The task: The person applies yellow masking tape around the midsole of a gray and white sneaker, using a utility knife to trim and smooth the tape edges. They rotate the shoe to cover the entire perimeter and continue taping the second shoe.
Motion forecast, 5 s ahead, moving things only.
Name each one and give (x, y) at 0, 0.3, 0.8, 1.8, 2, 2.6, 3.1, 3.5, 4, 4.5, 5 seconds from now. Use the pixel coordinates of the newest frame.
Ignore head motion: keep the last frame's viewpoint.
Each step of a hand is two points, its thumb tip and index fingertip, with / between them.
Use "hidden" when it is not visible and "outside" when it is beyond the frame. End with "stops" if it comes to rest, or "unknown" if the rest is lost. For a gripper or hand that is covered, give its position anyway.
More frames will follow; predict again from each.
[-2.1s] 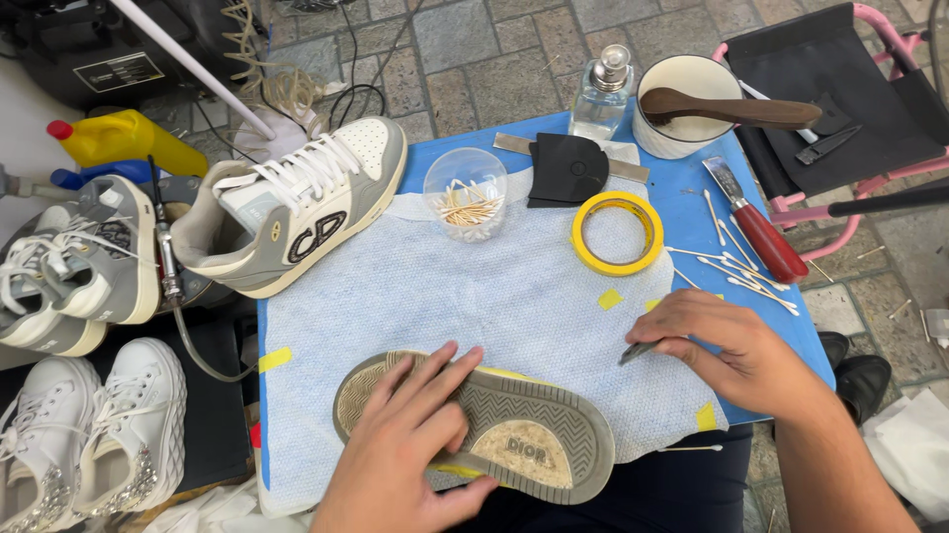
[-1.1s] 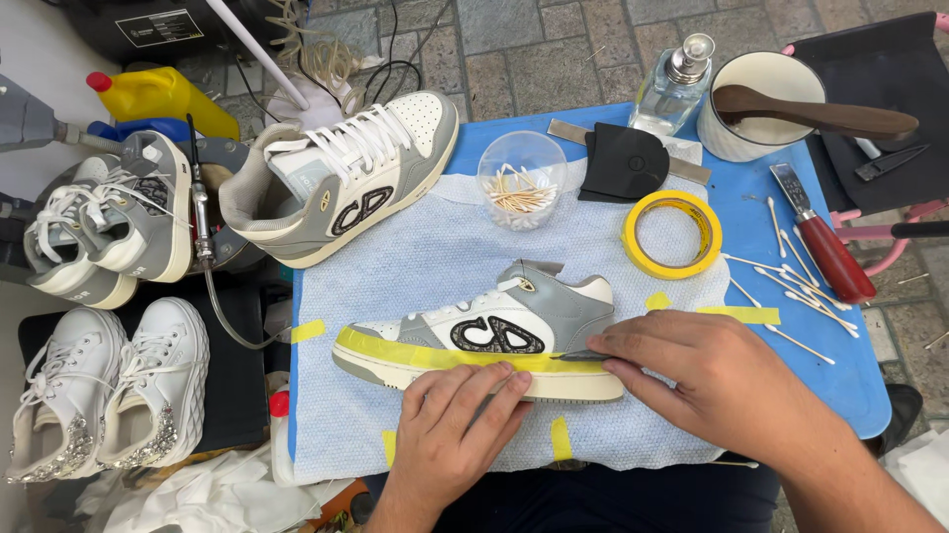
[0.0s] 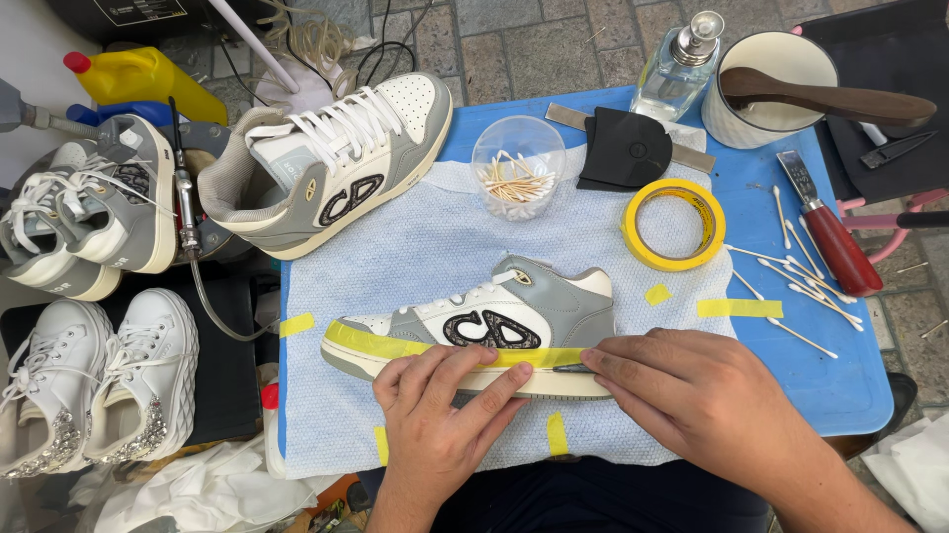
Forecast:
gray and white sneaker with yellow tape: (474, 338) (476, 338) (483, 338) (477, 335) (477, 334) (476, 333) (476, 333) (477, 331) (474, 334) (479, 343) (494, 407)
slim dark utility knife: (578, 367) (570, 364) (567, 365) (599, 365) (603, 366) (608, 367) (619, 366) (635, 362) (643, 361) (666, 307) (678, 420)
left hand: (522, 404)/(522, 369) (522, 402)/(503, 373) (511, 404)/(488, 369) (507, 404)/(497, 371) (507, 405)/(497, 372) (508, 404)/(495, 370) (507, 404)/(497, 370) (509, 403)/(497, 371) (504, 406)/(491, 375) (466, 403)/(351, 363) (493, 449)/(420, 380)
right hand: (609, 386)/(592, 357) (600, 387)/(582, 354) (607, 401)/(581, 358) (637, 390)/(615, 359) (645, 393)/(625, 363) (643, 390)/(626, 361) (652, 387)/(635, 359) (659, 379)/(648, 356) (664, 378)/(657, 360) (627, 331)/(618, 280) (636, 457)/(624, 412)

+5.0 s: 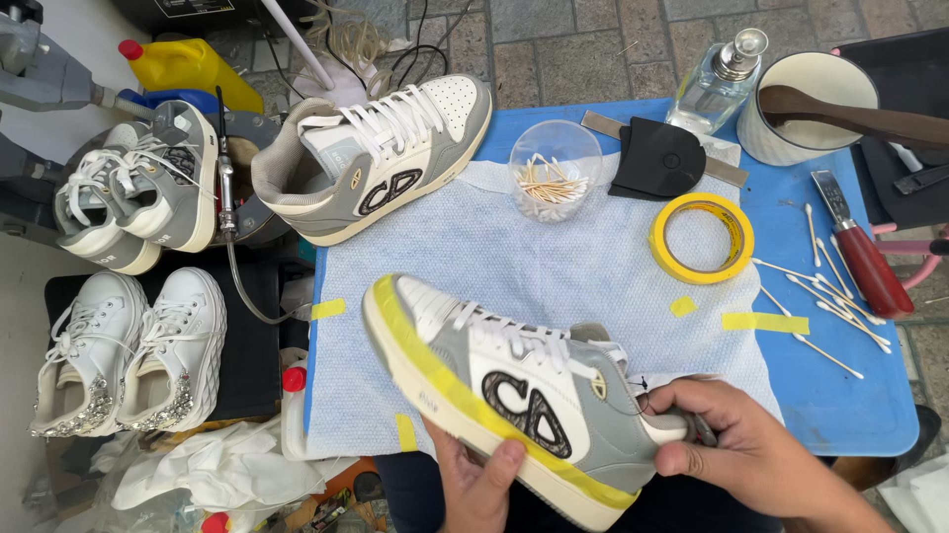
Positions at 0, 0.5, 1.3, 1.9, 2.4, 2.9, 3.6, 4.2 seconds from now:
gray and white sneaker with yellow tape: (516, 403) (530, 387) (533, 395) (537, 372) stops
slim dark utility knife: (700, 429) (758, 389) (608, 337) (535, 399) (546, 401) (549, 401) (568, 400) (589, 394)
left hand: (514, 442)/(444, 371) (520, 362)/(561, 297) (444, 420)/(482, 341) (473, 389)/(426, 312) (478, 404)/(431, 326) (480, 406)/(429, 326) stops
right hand: (656, 462)/(645, 418) (733, 407)/(744, 384) (593, 351)/(596, 316) (549, 435)/(533, 396) (565, 446)/(545, 396) (565, 444)/(547, 394) (584, 449)/(564, 398) (608, 439)/(594, 392)

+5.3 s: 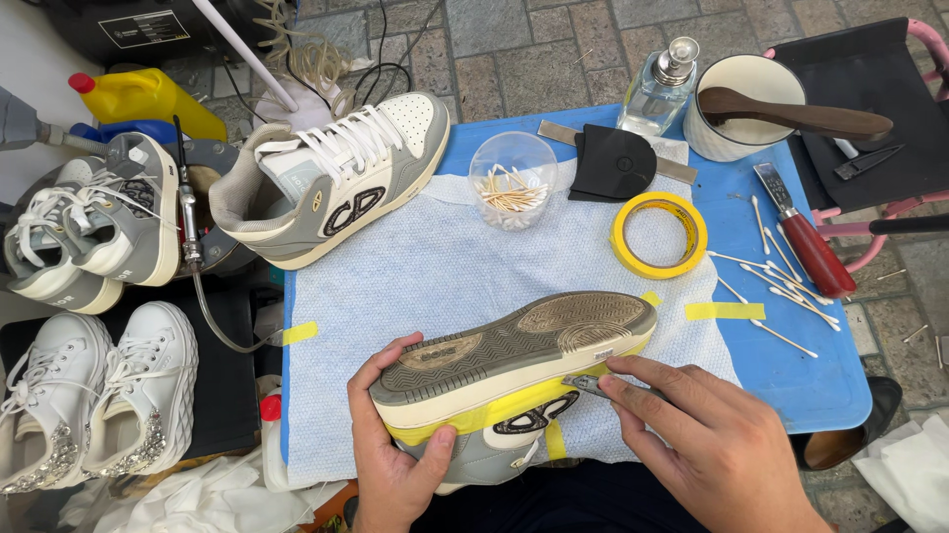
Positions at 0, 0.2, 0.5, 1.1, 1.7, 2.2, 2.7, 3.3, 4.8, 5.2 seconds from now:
gray and white sneaker with yellow tape: (509, 381) (509, 381) (507, 379) (507, 375) (503, 373) (496, 374) (509, 360) (511, 362) stops
slim dark utility knife: (596, 385) (598, 382) (608, 378) (616, 370) (626, 360) (622, 348) (604, 343) (606, 349) (602, 358) (605, 359)
left hand: (452, 416)/(393, 348) (451, 414)/(393, 346) (446, 414)/(391, 346) (445, 412)/(390, 344) (437, 404)/(388, 338) (420, 385)/(386, 317) (534, 379)/(507, 303) (557, 378)/(524, 308) (559, 384)/(528, 313) (560, 386)/(529, 317)
right hand: (621, 413)/(609, 381) (626, 411)/(615, 378) (631, 399)/(621, 370) (638, 393)/(630, 366) (645, 385)/(637, 354) (631, 368)/(622, 341) (615, 366)/(605, 337) (614, 379)/(604, 346) (619, 385)/(609, 352) (623, 386)/(613, 357)

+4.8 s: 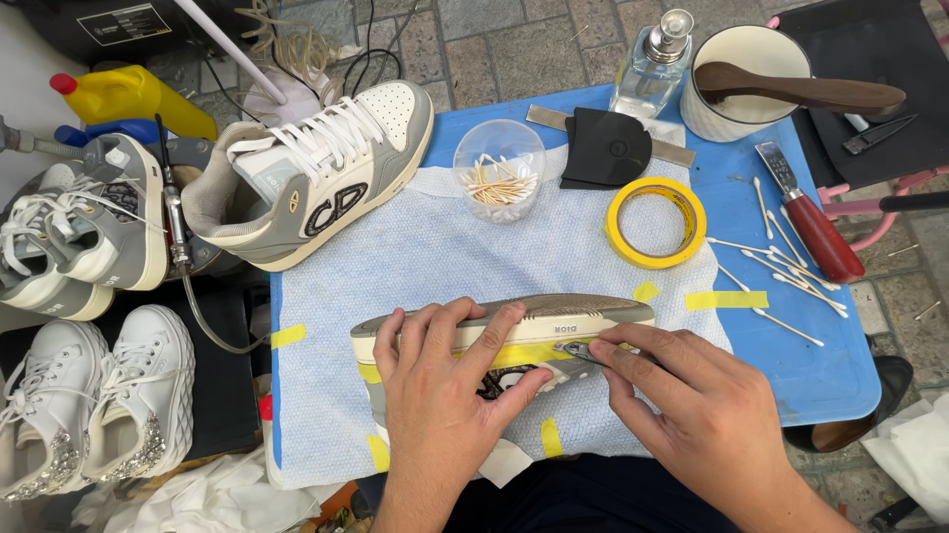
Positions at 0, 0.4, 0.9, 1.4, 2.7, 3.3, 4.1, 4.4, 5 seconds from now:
gray and white sneaker with yellow tape: (504, 366) (504, 367) (503, 369) (503, 369) (504, 369) (493, 364) (485, 336) (476, 343) (572, 332)
slim dark utility knife: (593, 352) (597, 353) (604, 353) (592, 354) (590, 354) (646, 349) (643, 303) (643, 301) (745, 296)
left hand: (551, 381)/(516, 310) (551, 382)/(517, 313) (550, 384)/(516, 313) (550, 384)/(516, 313) (548, 383)/(516, 311) (535, 378)/(475, 280) (441, 425)/(415, 320) (434, 434)/(365, 309) (437, 443)/(440, 320)
right hand: (612, 379)/(600, 347) (616, 381)/(604, 351) (625, 382)/(616, 355) (609, 384)/(600, 354) (612, 382)/(603, 351) (622, 363)/(631, 309) (602, 320)/(609, 262) (602, 319)/(605, 259) (732, 260)/(715, 256)

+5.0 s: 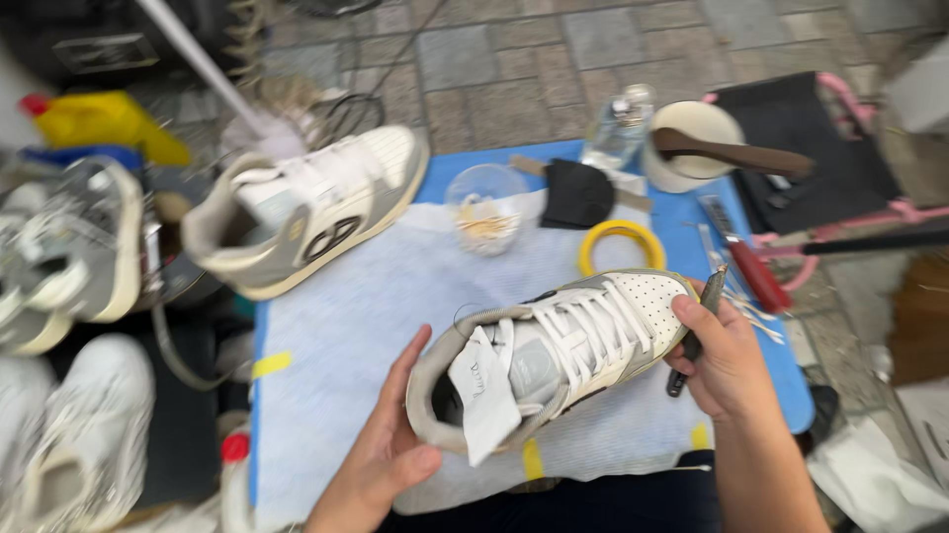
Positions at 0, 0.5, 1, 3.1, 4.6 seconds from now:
gray and white sneaker with yellow tape: (549, 355) (736, 320) (825, 253) (795, 195) (795, 195)
gray and white sneaker without tape: (307, 212) (307, 212) (307, 212) (274, 299) (481, 421)
slim dark utility knife: (697, 329) outside (861, 407) (793, 341) (695, 271)
left hand: (425, 456)/(423, 342) (657, 390)/(586, 312) (863, 355)/(709, 269) (235, 393)/(183, 387) (425, 507)/(384, 413)
right hand: (686, 296)/(671, 292) (875, 362)/(907, 355) (777, 396)/(845, 349) (755, 331)/(761, 287) (611, 310)/(610, 287)

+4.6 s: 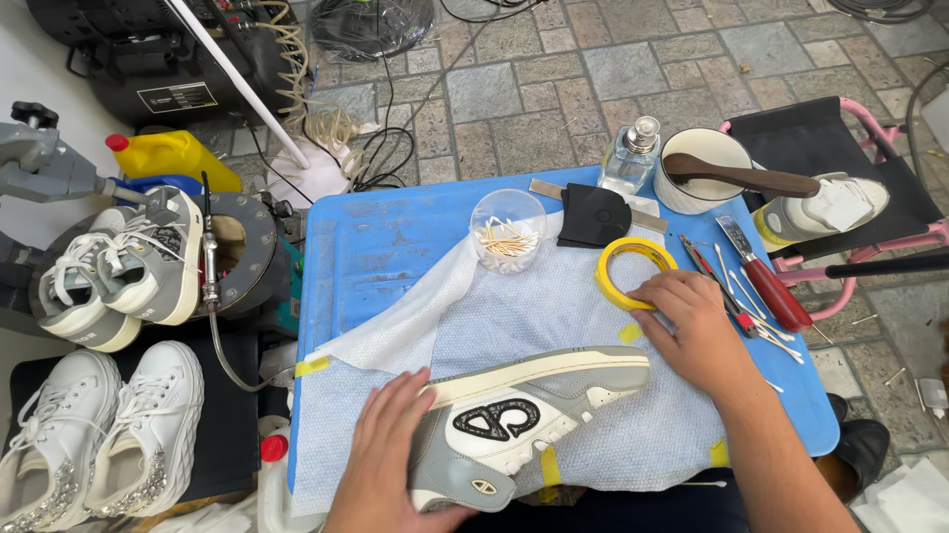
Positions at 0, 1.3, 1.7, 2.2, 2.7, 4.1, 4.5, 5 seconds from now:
gray and white sneaker without tape: (512, 422) (487, 362) stops
slim dark utility knife: (709, 275) (709, 275) (709, 275) (725, 278) (766, 300) (710, 395) (705, 394) (747, 400)
roll of yellow masking tape: (636, 274) (651, 358) (659, 325) stops
left hand: (457, 503)/(420, 410) (620, 398)/(616, 378) (633, 391)/(627, 381) (644, 386)/(623, 368) (644, 381)/(632, 372) (642, 380)/(635, 364) (643, 381)/(634, 367) (622, 405)/(612, 401)
right hand: (639, 318)/(639, 296) (651, 417)/(657, 392) (684, 378)/(673, 354) (719, 310)/(725, 288) (744, 333)/(753, 293) (688, 417)/(677, 384) (689, 417)/(676, 386) (719, 413)/(708, 380)

